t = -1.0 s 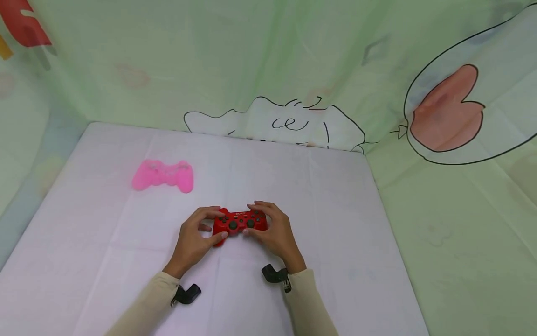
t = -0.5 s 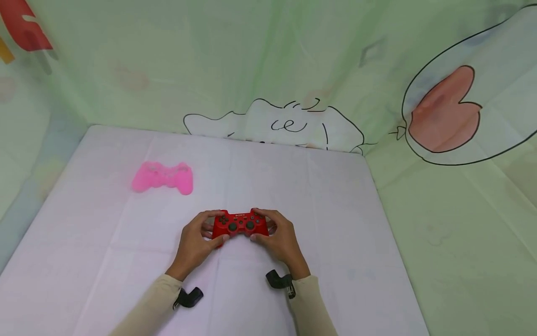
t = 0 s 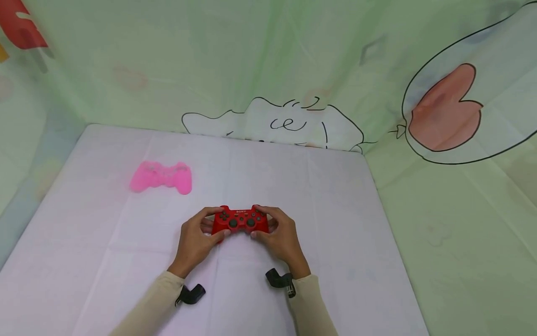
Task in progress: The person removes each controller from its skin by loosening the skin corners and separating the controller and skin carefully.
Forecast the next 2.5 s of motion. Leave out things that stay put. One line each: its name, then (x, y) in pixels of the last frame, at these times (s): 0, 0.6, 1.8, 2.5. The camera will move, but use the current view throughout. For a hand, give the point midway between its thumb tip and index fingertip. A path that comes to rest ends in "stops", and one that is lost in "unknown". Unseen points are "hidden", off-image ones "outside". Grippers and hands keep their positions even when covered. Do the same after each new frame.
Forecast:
red game controller: (240, 220) (252, 199) (267, 182) (267, 182)
left hand: (240, 220) (252, 197) (268, 178) (268, 178)
right hand: (266, 220) (278, 200) (290, 183) (290, 184)

